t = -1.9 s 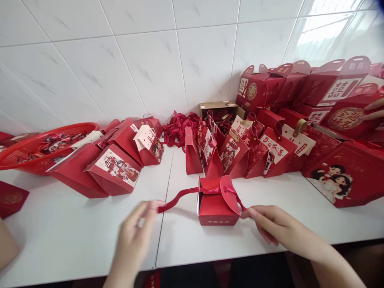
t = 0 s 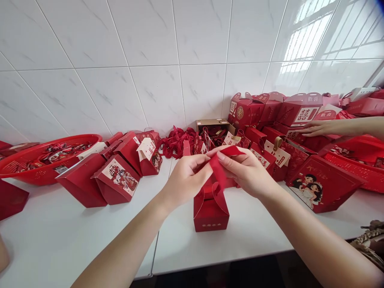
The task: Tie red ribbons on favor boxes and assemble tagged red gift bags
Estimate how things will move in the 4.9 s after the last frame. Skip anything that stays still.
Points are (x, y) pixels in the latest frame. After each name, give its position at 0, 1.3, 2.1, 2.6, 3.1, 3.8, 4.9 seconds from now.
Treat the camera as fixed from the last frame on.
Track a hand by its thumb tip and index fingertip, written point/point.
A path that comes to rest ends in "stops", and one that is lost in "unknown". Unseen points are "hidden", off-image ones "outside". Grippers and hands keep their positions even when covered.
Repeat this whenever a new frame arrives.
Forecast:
small red favor box: (211, 209) (212, 203) (213, 218) (210, 217) (204, 212) (219, 214) (223, 216)
red satin ribbon: (217, 166) (211, 193) (209, 197) (208, 202) (204, 201) (211, 194) (219, 190)
left hand: (217, 164)/(217, 174) (199, 196)/(195, 201) (201, 208)/(216, 193) (194, 199)/(201, 203) (177, 196)/(183, 194) (207, 199)/(208, 202) (217, 197)/(216, 191)
right hand: (217, 156)/(208, 160) (219, 189)/(221, 188) (207, 204)/(208, 208) (218, 209)/(219, 210) (231, 210)/(234, 208) (218, 202)/(216, 204) (221, 202)/(221, 202)

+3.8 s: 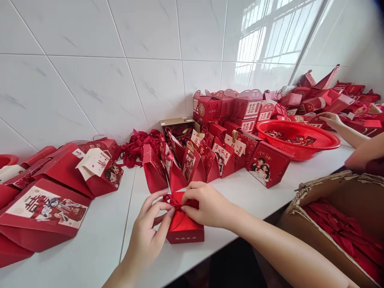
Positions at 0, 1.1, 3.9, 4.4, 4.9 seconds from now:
red satin ribbon: (176, 202) (185, 195) hidden hidden hidden
left hand: (170, 210)/(174, 212) (182, 204)/(181, 197) unknown

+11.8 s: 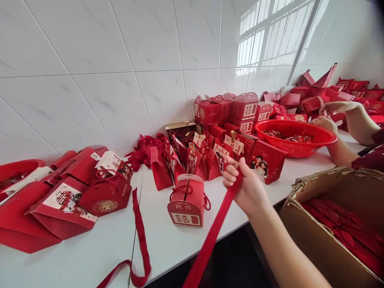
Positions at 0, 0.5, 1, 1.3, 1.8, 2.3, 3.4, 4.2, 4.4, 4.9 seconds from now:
red favor box with cord handles: (187, 203) (187, 203) (187, 203) (183, 208) (184, 209) (185, 212) (189, 215) (186, 216) (185, 216) (176, 213)
red satin ribbon: (218, 220) (247, 193) (233, 188) (222, 208) (212, 220) (205, 213) (214, 218) (210, 217) (208, 218) (189, 203)
right hand: (239, 153)/(229, 158) (249, 143)/(244, 155) (218, 160)/(222, 175) (202, 187)/(213, 201) (200, 210)/(209, 226) (198, 212)/(207, 226) (194, 212)/(204, 221) (195, 208)/(208, 220) (191, 207)/(203, 222) (195, 173)/(197, 182)

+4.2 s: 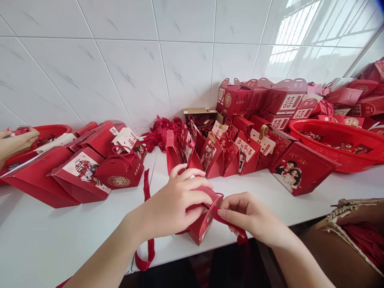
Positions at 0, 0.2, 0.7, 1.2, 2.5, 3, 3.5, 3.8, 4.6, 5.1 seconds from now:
red favor box with cord handles: (202, 216) (200, 215) (196, 218) (194, 213) (200, 222) (200, 221) (201, 221) (203, 221) (205, 216) (207, 212)
red satin ribbon: (231, 225) (228, 225) (214, 208) (243, 240) (216, 205) (217, 206) (219, 206) (220, 206) (212, 202) (206, 198)
left hand: (203, 202)/(213, 213) (205, 200)/(213, 212) (190, 169)/(200, 162) (186, 191)/(185, 181) (186, 192)/(194, 184) (185, 192)/(195, 186) (188, 190)/(196, 187) (195, 204)/(192, 193) (186, 192)/(187, 203) (166, 218)/(168, 231)
right hand: (214, 210)/(226, 226) (209, 207)/(219, 226) (228, 171)/(225, 182) (231, 156)/(225, 175) (186, 190)/(201, 201) unknown

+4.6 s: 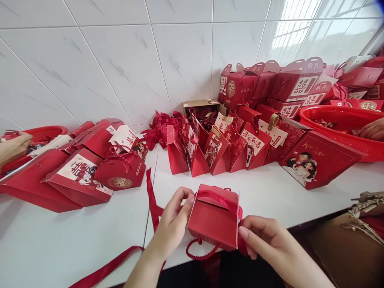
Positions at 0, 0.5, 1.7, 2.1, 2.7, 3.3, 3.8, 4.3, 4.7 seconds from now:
red favor box with cord handles: (214, 217) (216, 211) (216, 211) (216, 211) (216, 211) (216, 211) (215, 209) (217, 214) (213, 211)
red satin ribbon: (221, 201) (213, 197) (213, 198) (214, 210) (236, 146) (220, 171) (216, 196) (216, 202) (213, 203)
left hand: (191, 192)/(194, 202) (172, 221)/(175, 234) (124, 168)/(137, 171) (182, 117)/(197, 116) (235, 159)/(238, 174) (197, 169)/(204, 153) (143, 198)/(146, 187) (192, 207)/(186, 200) (205, 202)/(194, 202)
right hand: (236, 228)/(243, 250) (237, 212)/(226, 209) (286, 163)/(288, 157) (262, 122)/(254, 129) (242, 141)/(226, 138) (235, 178)/(214, 187) (295, 193)/(297, 209) (241, 201)/(237, 184) (218, 215)/(214, 182)

